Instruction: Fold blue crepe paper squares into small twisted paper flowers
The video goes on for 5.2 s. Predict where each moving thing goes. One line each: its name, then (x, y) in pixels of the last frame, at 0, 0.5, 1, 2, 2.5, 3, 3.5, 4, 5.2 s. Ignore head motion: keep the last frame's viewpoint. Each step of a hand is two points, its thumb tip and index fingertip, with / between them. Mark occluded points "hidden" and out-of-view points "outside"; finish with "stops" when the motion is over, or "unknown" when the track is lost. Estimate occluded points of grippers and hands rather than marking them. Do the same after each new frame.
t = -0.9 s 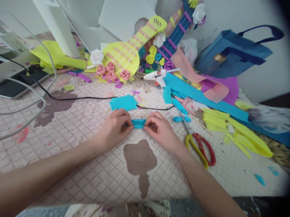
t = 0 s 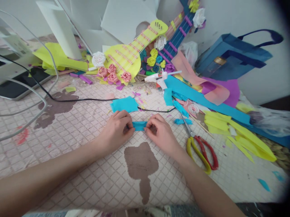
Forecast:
left hand: (131, 127)/(131, 131) (131, 127)/(131, 131) (130, 127)/(133, 125) (138, 126)/(134, 125) (132, 127)/(134, 124) (132, 126)/(137, 126) (135, 127)/(135, 128) (133, 122)/(132, 125) (135, 121)/(134, 119)
right hand: (148, 128)/(148, 131) (148, 129)/(148, 131) (149, 128)/(148, 128) (148, 127)/(146, 128) (148, 128)/(149, 124) (146, 131)/(142, 129) (146, 127)/(145, 129) (145, 122)/(146, 125) (146, 121)/(147, 123)

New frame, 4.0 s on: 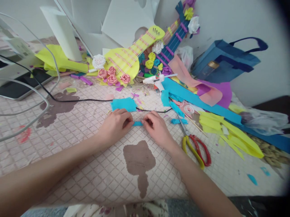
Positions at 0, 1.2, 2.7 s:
left hand: (131, 122)/(130, 124) (133, 120)/(133, 118) (135, 121)/(132, 123)
right hand: (143, 121)/(144, 125) (144, 121)/(145, 123) (138, 127)/(139, 119)

